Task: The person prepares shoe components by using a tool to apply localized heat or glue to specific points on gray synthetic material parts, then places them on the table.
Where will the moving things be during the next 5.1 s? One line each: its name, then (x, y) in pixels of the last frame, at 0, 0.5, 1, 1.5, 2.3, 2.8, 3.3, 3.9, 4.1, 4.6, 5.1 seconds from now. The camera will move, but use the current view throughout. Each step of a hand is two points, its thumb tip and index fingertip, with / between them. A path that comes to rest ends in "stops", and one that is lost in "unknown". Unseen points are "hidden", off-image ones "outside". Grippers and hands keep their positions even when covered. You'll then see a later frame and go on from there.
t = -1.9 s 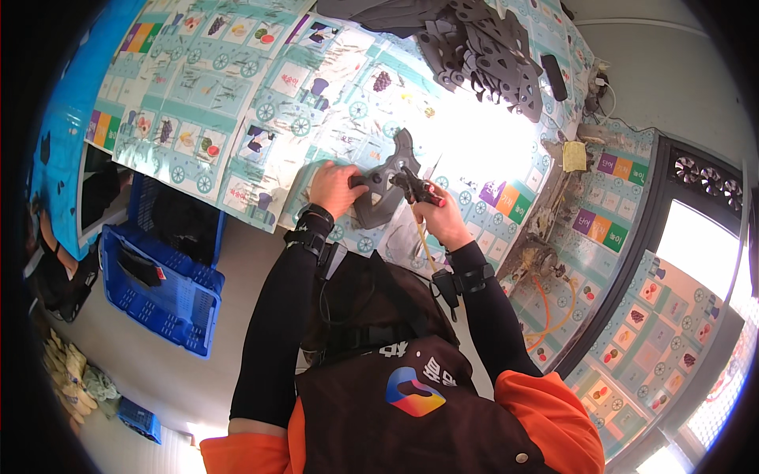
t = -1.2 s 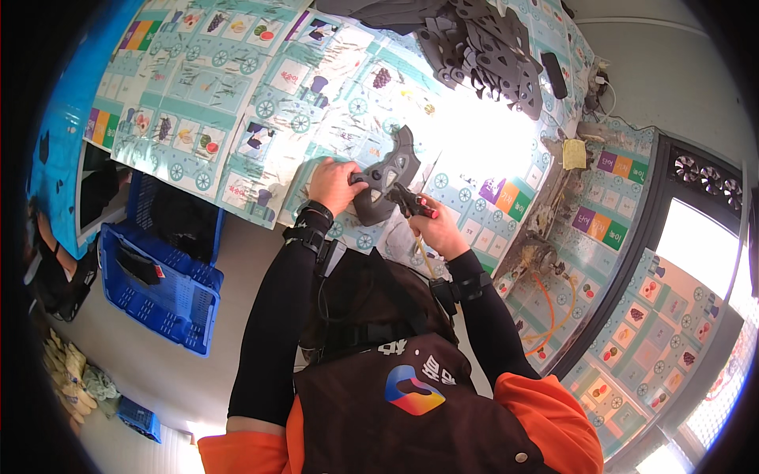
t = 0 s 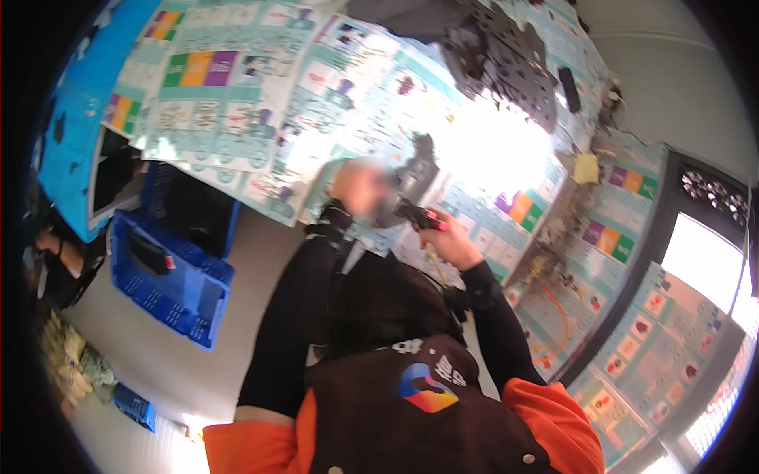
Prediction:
black and red glue spray gun: (419, 216) (471, 222) (467, 232) (479, 249) (438, 230) (423, 229) (420, 223) (422, 224) (424, 221) (432, 213) (439, 205)
gray shoe panel with cutouts: (409, 181) (295, 124) (253, 125) stops
gray shoe panel with cutouts: hidden hidden (396, 1) (411, 37) (403, 193) (410, 184) stops
left hand: (386, 188)/(377, 180) (269, 142)/(264, 136) (339, 58)/(317, 53) (387, 66)/(385, 65) (375, 190)/(366, 182) (383, 192)/(383, 177) stops
right hand: (424, 237)/(421, 224) (472, 243)/(467, 228) (467, 249)/(463, 235) (475, 266)/(474, 248) (437, 250)/(439, 227) (425, 247)/(426, 233) (423, 242)/(420, 223) (424, 238)/(418, 222) (427, 238)/(424, 227) (434, 230)/(430, 218) (442, 223)/(437, 214)

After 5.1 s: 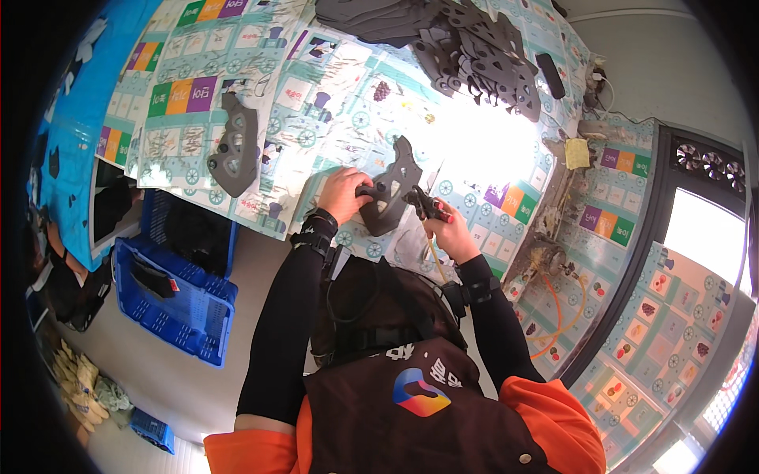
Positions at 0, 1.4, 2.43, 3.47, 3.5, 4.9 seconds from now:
black and red glue spray gun: (426, 205) (435, 186) (431, 196) (416, 203) (416, 204) (410, 218)
right hand: (430, 223)/(425, 215) (435, 203)/(431, 195) (433, 214)/(429, 207) (420, 221)/(415, 213) (420, 222)/(414, 214) (411, 233)/(403, 215)

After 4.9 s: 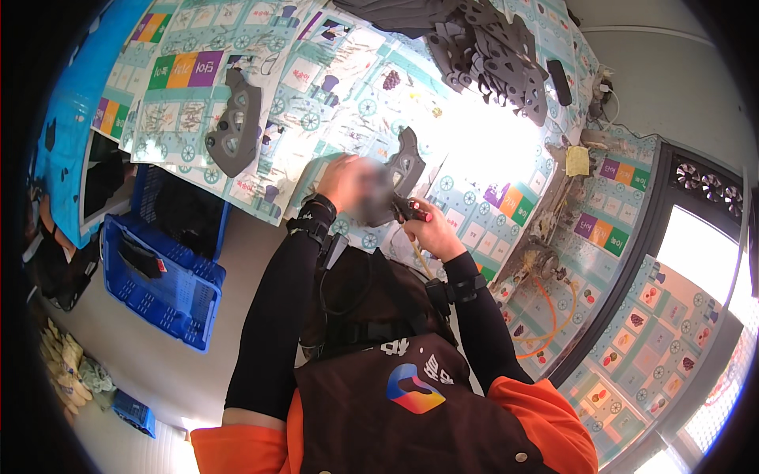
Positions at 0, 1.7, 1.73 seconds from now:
black and red glue spray gun: (408, 210) (473, 248) (473, 249)
gray shoe panel with cutouts: (395, 178) (232, 107) (232, 107)
left hand: (369, 188)/(369, 174) (348, 5)/outside (343, 4)/(319, 1)
right hand: (408, 225)/(401, 206) (471, 264)/(467, 249) (470, 266)/(466, 250)

